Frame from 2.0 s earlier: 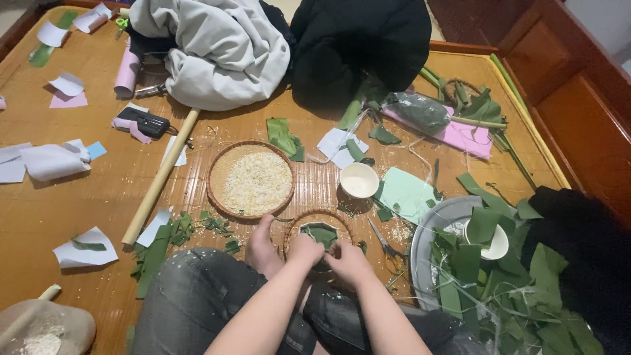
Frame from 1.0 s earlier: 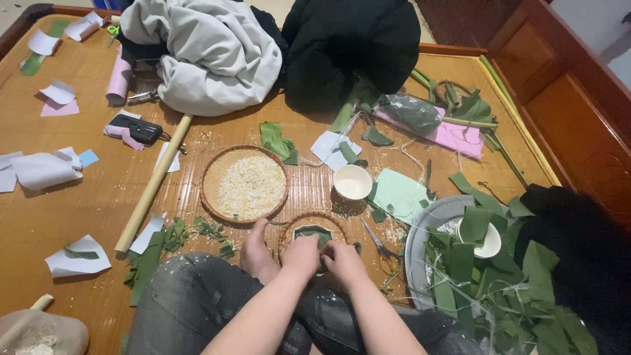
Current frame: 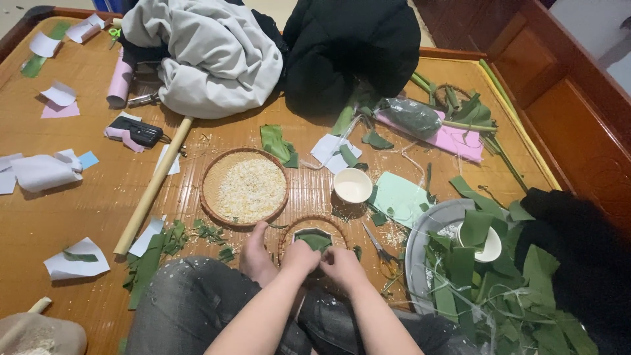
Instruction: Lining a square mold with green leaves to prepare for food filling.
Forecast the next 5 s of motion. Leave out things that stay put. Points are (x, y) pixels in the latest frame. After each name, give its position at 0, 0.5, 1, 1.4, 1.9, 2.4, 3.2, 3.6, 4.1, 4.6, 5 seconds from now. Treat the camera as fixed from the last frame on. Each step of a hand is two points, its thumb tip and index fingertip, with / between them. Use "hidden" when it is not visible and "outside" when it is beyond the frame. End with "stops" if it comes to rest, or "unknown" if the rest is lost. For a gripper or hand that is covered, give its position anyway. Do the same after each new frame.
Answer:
left hand: (315, 255)/(307, 256) (318, 258)/(320, 252) (312, 256)/(315, 260) (322, 260)/(318, 262) (318, 256)/(314, 259) (314, 252)/(306, 251) (319, 254)/(320, 250) (314, 249)/(316, 255) (314, 251)/(308, 252) (315, 252)/(312, 241) (316, 250)/(318, 245)
right hand: (323, 265)/(323, 264) (323, 268)/(322, 264) (325, 265)/(324, 262) (333, 260)/(328, 255) (328, 252)/(338, 246) (327, 257)/(328, 258) (325, 259)/(326, 258) (326, 259)/(327, 256) (322, 256)/(324, 260) (325, 264)/(325, 262) (324, 263)/(326, 261)

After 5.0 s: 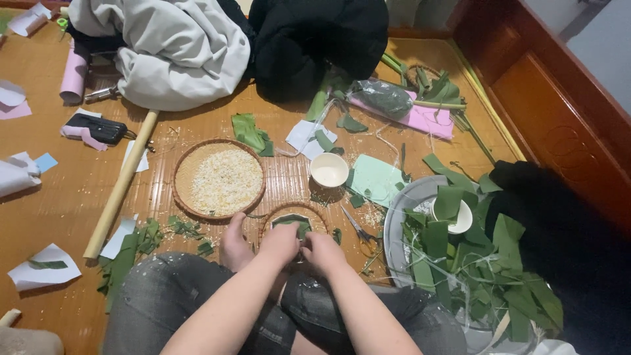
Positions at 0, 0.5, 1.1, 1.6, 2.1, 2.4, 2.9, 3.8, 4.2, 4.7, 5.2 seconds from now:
left hand: (294, 238)/(297, 233) (288, 234)/(291, 240) (288, 236)/(289, 236) (291, 239)/(283, 240) (293, 236)/(296, 243) (288, 250)/(288, 246) (288, 248)/(285, 249) (286, 243)/(288, 244) (292, 240)/(292, 240) (298, 249)/(290, 250) (293, 242)/(285, 243)

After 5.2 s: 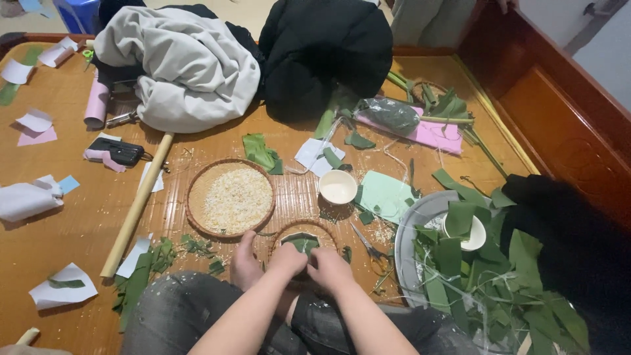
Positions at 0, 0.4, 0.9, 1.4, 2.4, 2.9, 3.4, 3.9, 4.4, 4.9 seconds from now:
left hand: (302, 257)/(294, 258) (302, 258)/(294, 259) (305, 256)/(306, 245) (301, 254)/(302, 258) (300, 260)/(293, 261) (302, 257)/(305, 256) (298, 257)/(300, 258) (303, 266)/(299, 267) (299, 260)/(295, 260) (299, 260)/(294, 260)

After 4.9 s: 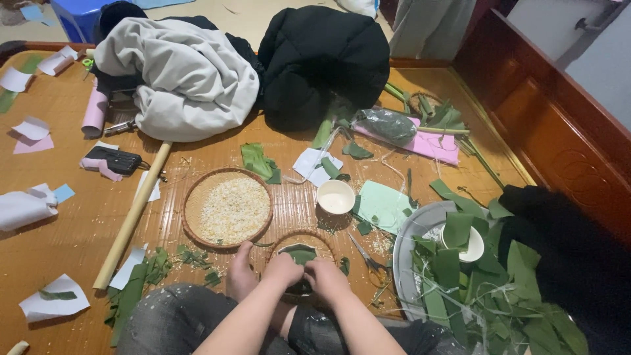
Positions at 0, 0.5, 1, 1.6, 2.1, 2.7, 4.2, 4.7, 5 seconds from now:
left hand: (297, 269)/(291, 270) (298, 270)/(292, 272) (296, 271)/(291, 250) (293, 269)/(292, 270) (298, 271)/(297, 269) (299, 269)/(292, 269) (298, 271)/(296, 264) (298, 268)/(298, 257) (303, 264)/(305, 271)

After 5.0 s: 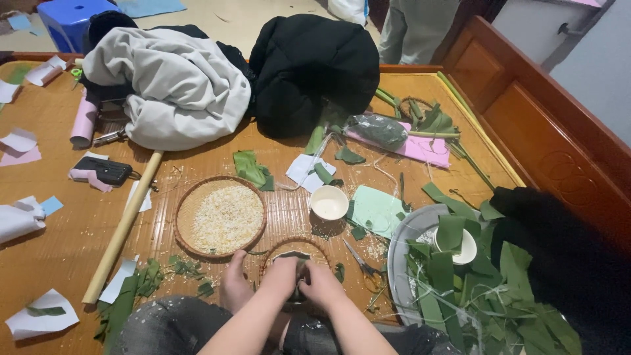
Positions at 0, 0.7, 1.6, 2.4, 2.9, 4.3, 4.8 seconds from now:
left hand: (299, 268)/(300, 275) (290, 272)/(288, 271) (293, 280)/(287, 280) (293, 278)/(292, 282) (289, 269)/(290, 273) (292, 276)/(289, 276) (292, 277)/(285, 279)

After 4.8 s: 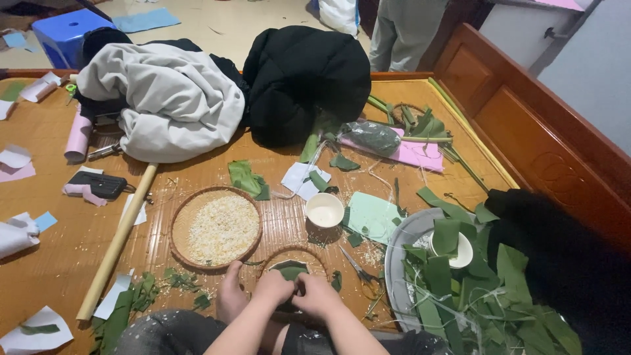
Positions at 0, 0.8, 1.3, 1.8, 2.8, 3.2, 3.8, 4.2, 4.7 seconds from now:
left hand: (289, 286)/(282, 288) (288, 287)/(280, 284) (286, 290)/(286, 294) (289, 290)/(288, 290) (287, 287)/(281, 287) (287, 288)/(279, 289) (286, 286)/(281, 287) (287, 287)/(280, 288) (244, 278)/(241, 265)

